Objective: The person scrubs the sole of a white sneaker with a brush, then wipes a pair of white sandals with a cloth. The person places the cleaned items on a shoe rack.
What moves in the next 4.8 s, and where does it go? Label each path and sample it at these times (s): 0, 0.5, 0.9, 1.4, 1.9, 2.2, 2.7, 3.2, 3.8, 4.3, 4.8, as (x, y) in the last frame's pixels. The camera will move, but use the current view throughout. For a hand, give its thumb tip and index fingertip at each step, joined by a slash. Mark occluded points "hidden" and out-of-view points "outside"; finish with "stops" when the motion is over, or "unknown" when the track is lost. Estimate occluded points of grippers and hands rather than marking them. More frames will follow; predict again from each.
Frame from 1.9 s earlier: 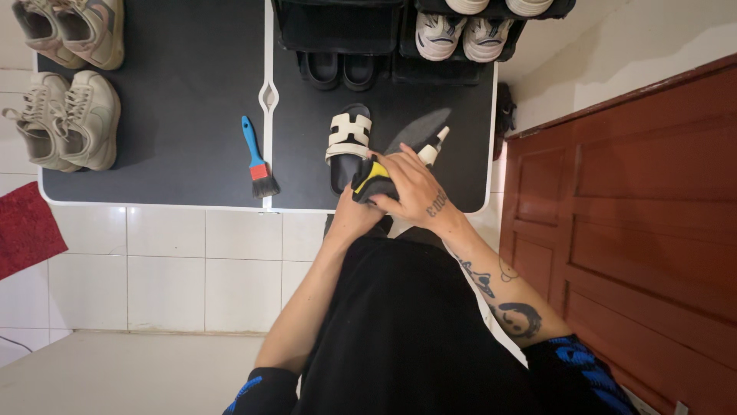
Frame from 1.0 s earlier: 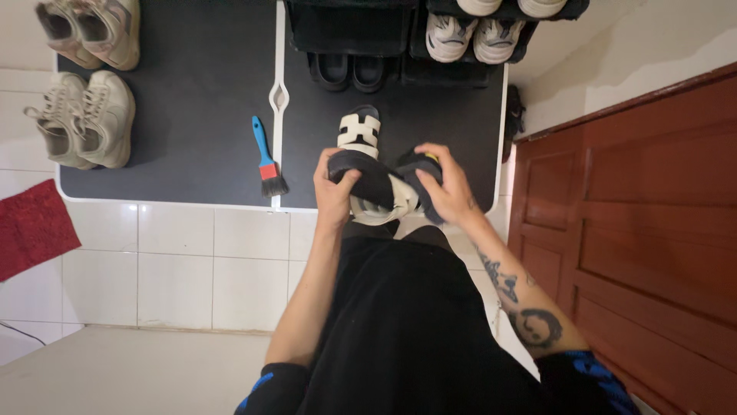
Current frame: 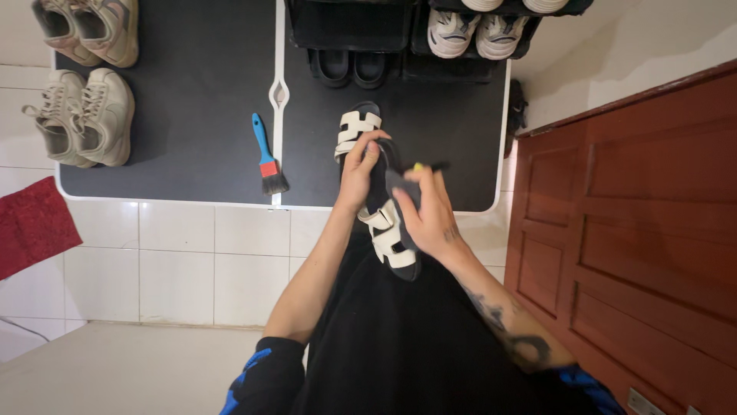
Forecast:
black sandal with white straps: (385, 212) (387, 215) (386, 205) (389, 214) (379, 213) (381, 206) (357, 224) (363, 149) (397, 159) (379, 148) (381, 152)
yellow and gray cloth: (407, 184) (405, 160) (410, 239) (399, 142) (403, 209) (422, 232) (465, 228) (459, 148) (438, 119) (402, 184) (411, 156)
left hand: (375, 143)/(387, 141) (376, 142)/(389, 141) (373, 137)/(386, 137) (381, 148)/(385, 133) (362, 147)/(375, 147) (380, 160)/(383, 136) (345, 221)/(363, 205) (354, 152)/(342, 126) (390, 157)/(372, 125) (367, 150)/(365, 136) (369, 152)/(375, 145)
right hand: (398, 191)/(408, 176) (394, 174)/(395, 154) (406, 262)/(398, 247) (388, 147)/(392, 132) (397, 230)/(390, 213) (419, 258)/(413, 246) (464, 215)/(452, 205) (462, 132)/(487, 103) (425, 130)/(429, 101) (400, 195)/(398, 167) (403, 170)/(396, 142)

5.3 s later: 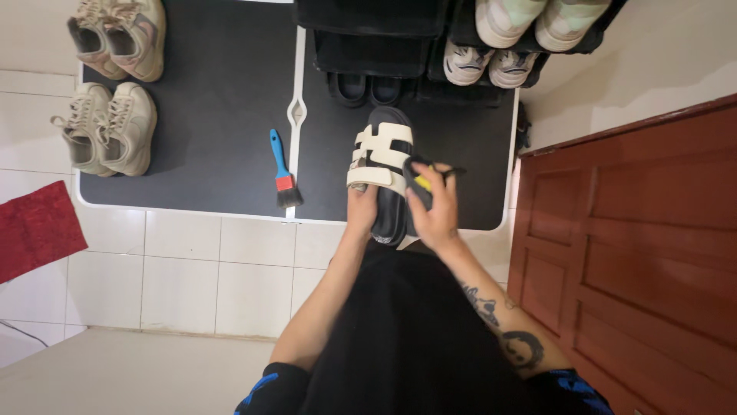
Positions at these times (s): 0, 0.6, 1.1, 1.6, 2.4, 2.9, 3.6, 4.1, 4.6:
black sandal with white straps: (386, 173) (393, 189) (391, 225) (400, 239) (397, 184) (411, 191) (402, 195) (378, 220) (391, 192)
yellow and gray cloth: (420, 181) (447, 204) (432, 207) (424, 203) (388, 199) (382, 200) (384, 217) (385, 186) (379, 230)
left hand: (376, 175)/(368, 157) (386, 196)/(367, 166) (353, 221)/(332, 193) (387, 218)/(398, 217) (348, 194)/(383, 180) (349, 202)/(387, 189) (337, 210)/(383, 190) (381, 241)/(390, 207) (313, 206)/(372, 184)
right hand: (411, 189)/(418, 165) (458, 194)/(458, 172) (418, 219)/(418, 184) (411, 223)/(395, 189) (382, 214)/(384, 190) (378, 211)/(377, 187) (384, 236)/(378, 209) (381, 183)/(381, 164) (379, 242)/(369, 217)

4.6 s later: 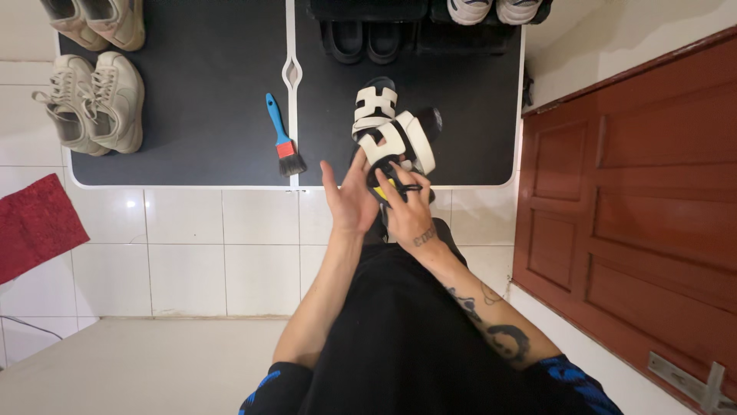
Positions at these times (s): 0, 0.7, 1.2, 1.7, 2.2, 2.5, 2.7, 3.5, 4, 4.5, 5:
black sandal with white straps: (398, 143) (384, 156) (386, 154) (394, 140) (386, 131) (390, 123) (394, 130) (399, 140) (405, 146) (395, 143) (386, 136)
yellow and gray cloth: (388, 184) (399, 131) (402, 131) (397, 208) (384, 184) (427, 196) (428, 183) (392, 175) (386, 175) (382, 184) (420, 187)
left hand: (319, 161)/(378, 137) (363, 186)/(386, 149) (367, 184)/(390, 147) (333, 166)/(375, 133) (307, 158)/(367, 127) (318, 154)/(359, 129) (344, 152)/(367, 139) (354, 166)/(376, 149) (342, 164)/(375, 149) (333, 166)/(368, 151) (313, 162)/(362, 142)
right hand: (389, 198)/(377, 171) (398, 141)/(399, 114) (403, 139)/(399, 111) (397, 205)/(392, 179) (389, 199)/(375, 174) (431, 187)/(434, 172) (443, 174)/(451, 161) (391, 184)/(387, 164) (386, 180)/(381, 165) (386, 195)/(379, 175) (420, 176)/(429, 163)

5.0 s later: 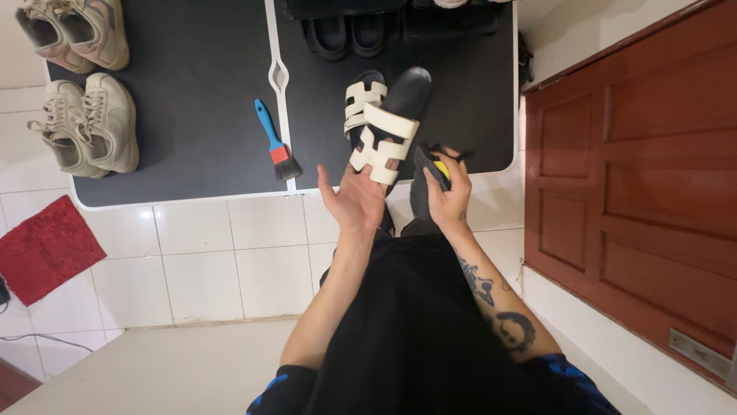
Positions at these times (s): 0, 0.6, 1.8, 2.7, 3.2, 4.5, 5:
black sandal with white straps: (389, 131) (392, 137) (393, 133) (393, 133) (400, 123) (390, 152) (394, 172)
yellow and gray cloth: (428, 180) (416, 167) (392, 176) (388, 187) (429, 203) (435, 222) (438, 182)
left hand: (318, 165)/(366, 139) (332, 166)/(368, 145) (326, 164)/(368, 138) (315, 168)/(363, 141) (319, 160)/(361, 131) (355, 165)/(366, 142) (355, 164)/(378, 145)
right hand: (427, 168)/(435, 154) (411, 160)/(417, 145) (403, 182)/(385, 168) (394, 192)/(383, 180) (424, 188)/(428, 175) (427, 203)/(424, 185) (434, 185)/(437, 162)

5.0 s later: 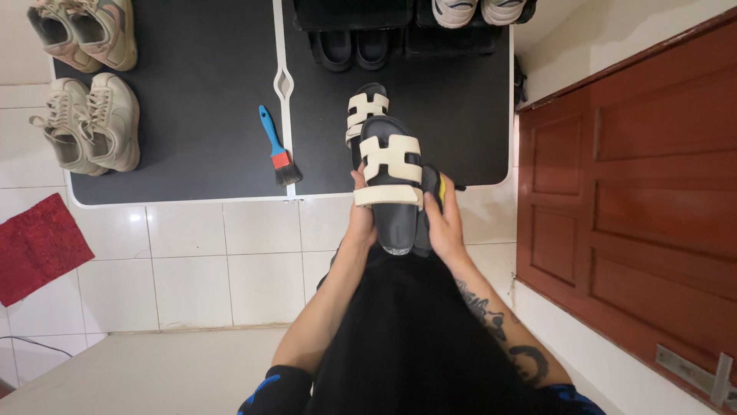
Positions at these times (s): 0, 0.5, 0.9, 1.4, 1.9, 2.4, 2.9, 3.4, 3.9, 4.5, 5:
black sandal with white straps: (390, 182) (388, 176) (390, 172) (393, 181) (390, 179) (404, 181) (394, 210) (392, 202) (398, 212) (387, 181) (415, 166)
yellow and gray cloth: (433, 194) (432, 194) (428, 188) (434, 134) (425, 163) (462, 143) (425, 157) (461, 137) (423, 150) (462, 142) (453, 165)
left hand: (352, 172)/(376, 155) (390, 192)/(368, 157) (392, 181)/(360, 139) (394, 199)/(367, 146) (392, 188)/(362, 147) (404, 195)/(398, 174) (392, 221)/(392, 194) (390, 217)/(388, 193) (396, 222)/(395, 198) (387, 198)/(378, 173) (403, 209)/(400, 162)
right hand: (428, 196)/(432, 174) (426, 192)/(442, 175) (426, 192)/(433, 168) (435, 125)/(436, 101) (421, 171)/(423, 145) (459, 153)/(474, 110) (410, 165)/(412, 133) (462, 113)/(455, 119) (407, 166)/(414, 134) (470, 130)/(451, 131) (437, 162)/(431, 151)

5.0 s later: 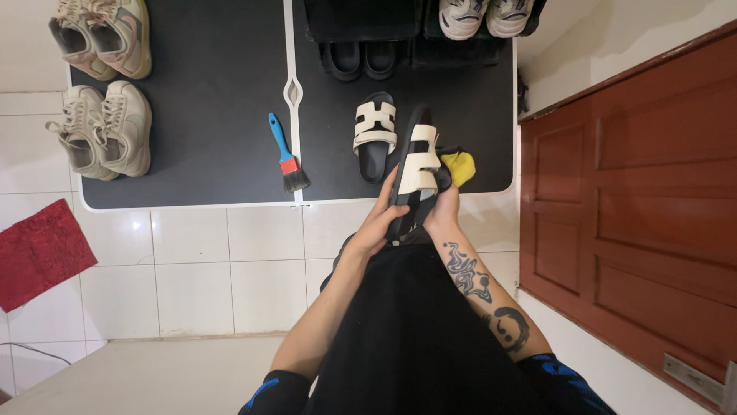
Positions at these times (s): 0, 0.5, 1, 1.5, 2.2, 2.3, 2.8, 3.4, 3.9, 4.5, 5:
black sandal with white straps: (416, 171) (404, 168) (411, 179) (398, 207) (401, 168) (400, 140) (375, 139) (377, 146) (371, 142) (363, 145) (350, 148)
yellow and gray cloth: (454, 169) (434, 167) (427, 115) (396, 173) (438, 158) (399, 169) (402, 220) (409, 241) (436, 167) (402, 203) (391, 204)
left hand: (404, 213)/(401, 166) (415, 214)/(398, 164) (406, 228)/(398, 172) (389, 208)/(396, 185) (385, 180)/(390, 160) (382, 173)/(395, 158) (346, 160)/(355, 134) (392, 170)/(361, 138) (383, 178)/(377, 151) (366, 157)/(370, 158) (356, 155)/(354, 151)
right hand: (438, 167)/(432, 156) (423, 177)/(426, 145) (421, 119)/(431, 93) (395, 184)/(391, 164) (427, 173)/(424, 136) (402, 186)/(392, 150) (403, 234)/(392, 205) (406, 251)/(398, 225) (429, 166)/(422, 155) (397, 196)/(399, 176) (402, 217)/(397, 184)

